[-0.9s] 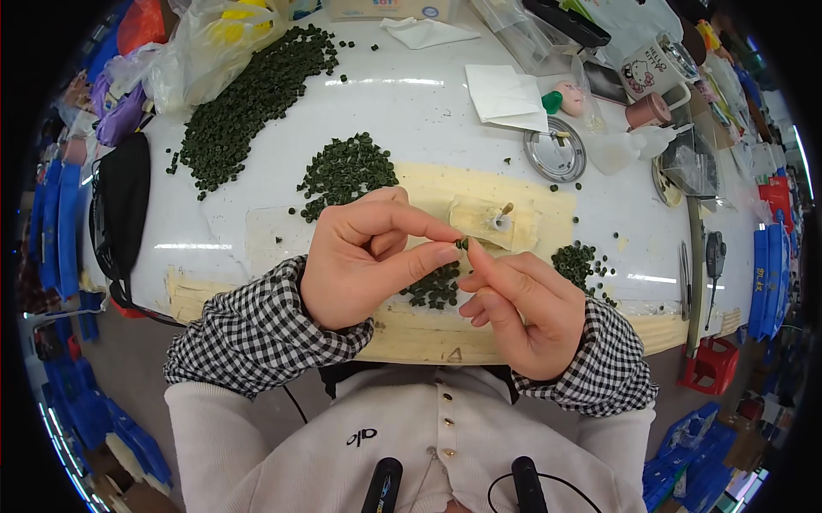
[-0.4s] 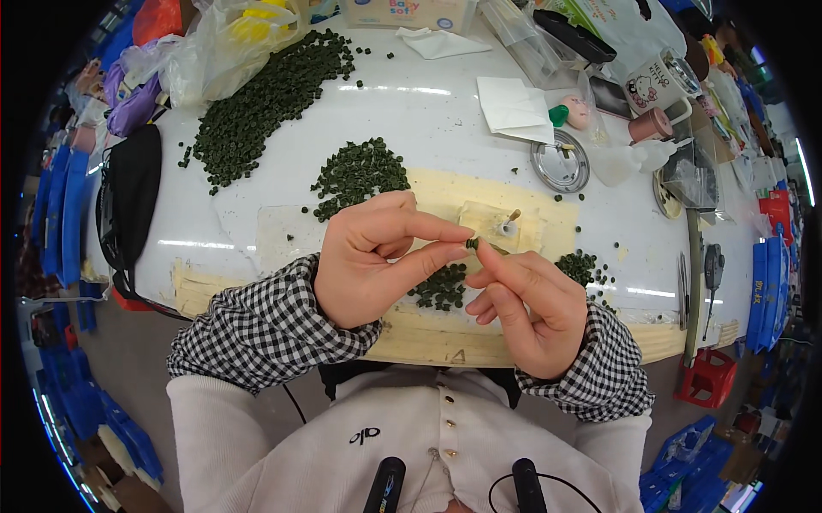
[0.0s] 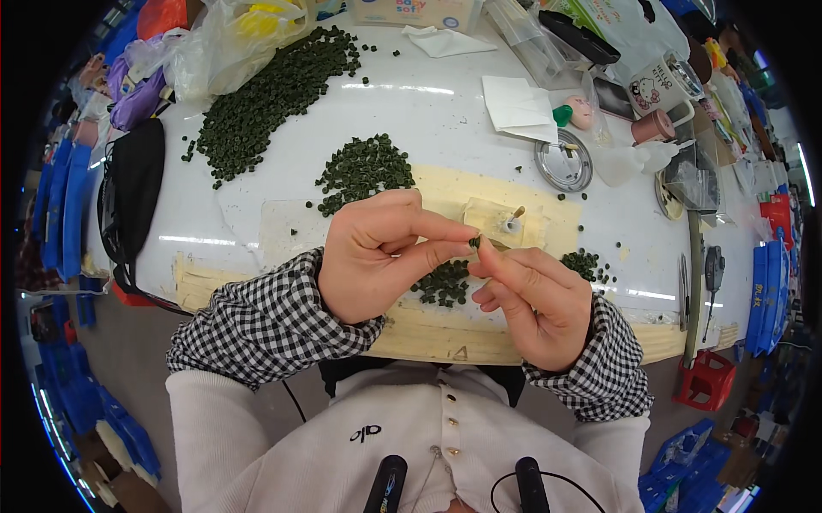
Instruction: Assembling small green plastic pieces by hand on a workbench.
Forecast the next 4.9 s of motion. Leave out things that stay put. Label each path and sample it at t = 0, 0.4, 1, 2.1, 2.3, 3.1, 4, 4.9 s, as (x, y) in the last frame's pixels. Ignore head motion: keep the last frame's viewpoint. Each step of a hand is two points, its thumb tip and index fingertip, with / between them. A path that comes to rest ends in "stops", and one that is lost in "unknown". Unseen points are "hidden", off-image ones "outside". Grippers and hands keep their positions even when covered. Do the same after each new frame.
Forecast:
small dark green plastic piece: (474, 241) (476, 238) (475, 239) (478, 245) (484, 262) (483, 263) (476, 237) (472, 229)
glue needle with wooden handle: (518, 214) (518, 214) (518, 214) (575, 226) (522, 256) (517, 243) (516, 213) (516, 213)
left hand: (454, 254)/(468, 233) (452, 250)/(463, 230) (453, 251)/(463, 231) (455, 255)/(467, 237) (460, 270)/(476, 254) (459, 270)/(475, 254) (451, 250)/(460, 229) (452, 242)/(460, 226)
right hand: (495, 287)/(477, 241) (496, 285)/(480, 237) (497, 285)/(478, 238) (591, 219)/(596, 216) (548, 245)/(545, 233) (555, 229)/(551, 221) (508, 260)/(502, 229) (494, 270)/(480, 232)

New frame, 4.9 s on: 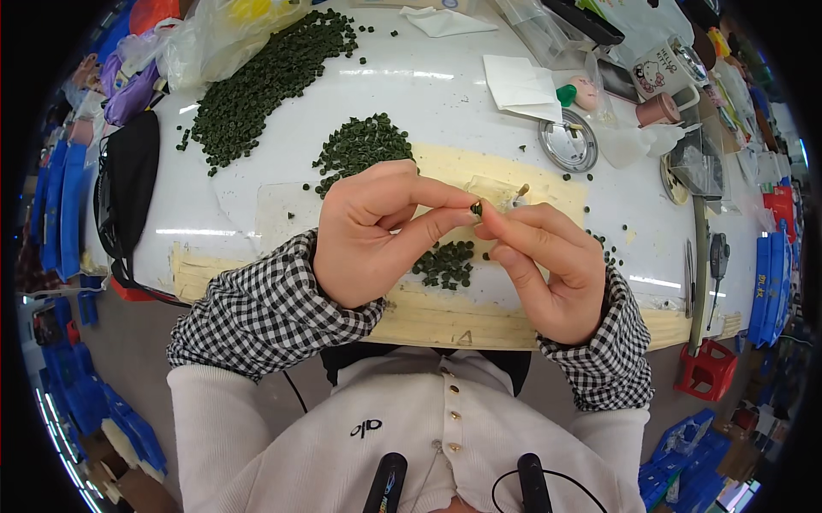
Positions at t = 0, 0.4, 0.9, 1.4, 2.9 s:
left hand: (455, 222)/(463, 204) (435, 253)/(445, 239) (385, 140)/(405, 126) (370, 120)/(409, 143) (464, 245)/(474, 229)
right hand: (500, 251)/(485, 211) (602, 198)/(606, 199) (590, 206)/(595, 202) (603, 183)/(611, 185) (508, 251)/(500, 231)

